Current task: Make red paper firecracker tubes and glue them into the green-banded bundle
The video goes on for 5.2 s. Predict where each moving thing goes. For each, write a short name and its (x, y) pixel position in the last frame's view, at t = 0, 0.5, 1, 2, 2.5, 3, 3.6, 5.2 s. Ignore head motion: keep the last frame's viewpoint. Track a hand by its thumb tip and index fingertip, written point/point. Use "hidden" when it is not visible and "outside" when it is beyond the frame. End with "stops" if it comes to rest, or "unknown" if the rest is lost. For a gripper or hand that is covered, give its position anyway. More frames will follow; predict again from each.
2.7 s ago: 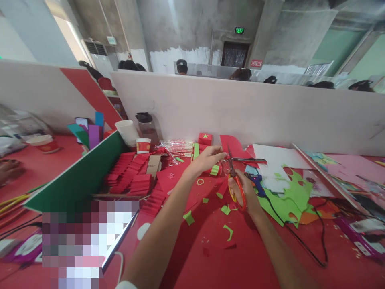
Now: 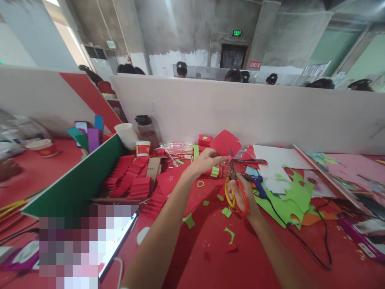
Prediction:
red paper sheet: (226, 144) (226, 143) (225, 147) (230, 154) (245, 157) stops
left hand: (231, 159)/(225, 164) (229, 158)/(225, 164) (227, 161)/(223, 167) (224, 159)/(221, 161) (226, 156)/(223, 158) (223, 158)/(223, 154) (225, 157)/(222, 154) (227, 156)/(223, 153)
right hand: (229, 182)/(229, 187) (228, 181)/(229, 186) (229, 183)/(225, 182) (228, 183)/(224, 178) (227, 181)/(224, 178) unknown

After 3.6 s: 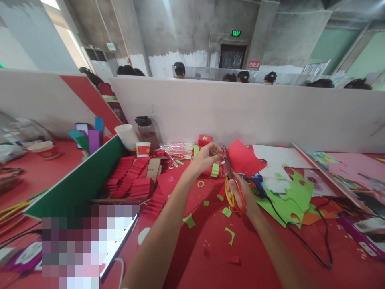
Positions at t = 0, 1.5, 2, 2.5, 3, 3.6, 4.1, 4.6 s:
red paper sheet: (244, 159) (246, 158) (242, 157) (241, 151) (241, 158) (234, 162) stops
right hand: (228, 181)/(223, 178) (227, 182)/(224, 175) (225, 184)/(229, 178) (226, 184)/(228, 171) (227, 185)/(229, 163) (229, 185)/(226, 166) stops

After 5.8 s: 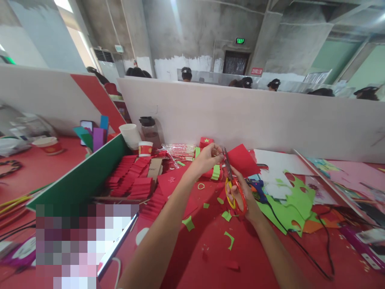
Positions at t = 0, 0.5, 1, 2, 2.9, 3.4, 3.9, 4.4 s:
red paper sheet: (242, 161) (241, 158) (241, 157) (239, 155) (230, 156) stops

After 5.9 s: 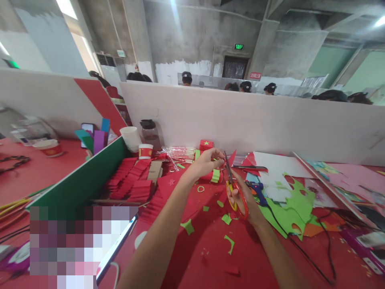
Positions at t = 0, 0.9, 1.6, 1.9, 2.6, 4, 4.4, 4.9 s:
red and yellow handled scissors: (232, 182) (241, 179) (246, 178) (240, 179) (231, 186) (233, 187) (226, 192) (222, 195)
red paper sheet: (232, 160) (227, 192) (227, 192) hidden hidden hidden hidden hidden
small red paper cutout: hidden (216, 155) (214, 165) (223, 176) (220, 187) (219, 187) (210, 177) (208, 176)
left hand: (224, 162)/(224, 160) (219, 160)/(218, 160) (212, 169)/(214, 169) (224, 178)/(224, 177) (220, 190)/(218, 187) (220, 189)/(217, 191) (211, 178)/(209, 180) (209, 176)/(206, 179)
right hand: (234, 189)/(228, 171) (234, 183)/(234, 170) (237, 181)/(240, 175) (229, 186)/(232, 181) (221, 193)/(224, 182) (223, 191)/(226, 182) (220, 197)/(218, 189) (216, 203)/(214, 194)

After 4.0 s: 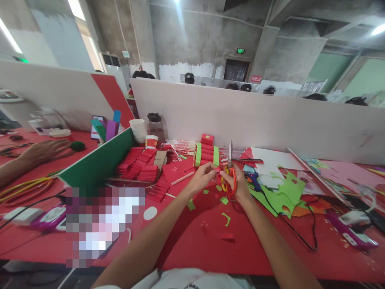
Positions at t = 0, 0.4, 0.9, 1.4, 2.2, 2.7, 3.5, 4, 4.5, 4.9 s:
red and yellow handled scissors: (230, 170) (224, 174) (220, 176) (219, 177) (219, 177) (220, 176) (219, 176) (222, 174) (229, 169) (231, 168)
small red paper cutout: (218, 170) (210, 162) (208, 161) (208, 161) (207, 161) (208, 160) (209, 160) (210, 163) (217, 172) (217, 172)
left hand: (219, 171)/(216, 174) (211, 162)/(209, 165) (209, 161)/(206, 164) (209, 162)/(207, 164) (209, 161)/(207, 164) (211, 161)/(208, 165) (211, 160)/(207, 165) (212, 162)/(207, 166) (216, 174)/(215, 178) (219, 173)/(217, 175)
right hand: (221, 173)/(224, 167) (218, 177)/(216, 173) (215, 181)/(213, 176) (214, 180)/(213, 177) (213, 181)/(213, 178) (215, 180)/(213, 177) (216, 176)/(212, 177) (216, 175)/(215, 176) (219, 175)/(222, 167) (220, 173)/(224, 166)

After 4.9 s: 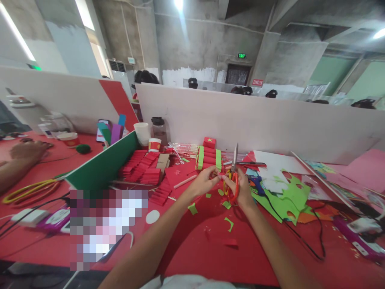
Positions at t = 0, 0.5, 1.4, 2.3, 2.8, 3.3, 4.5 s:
red and yellow handled scissors: (234, 172) (234, 171) (226, 177) (219, 182) stops
small red paper cutout: (220, 175) (221, 174) (213, 167) (209, 164) stops
left hand: (222, 177)/(220, 179) (220, 178)/(219, 180) (214, 166)/(212, 169) (211, 162)/(208, 165) stops
right hand: (223, 177)/(227, 170) (224, 176)/(227, 169) (219, 178)/(218, 174) (213, 184)/(212, 180) stops

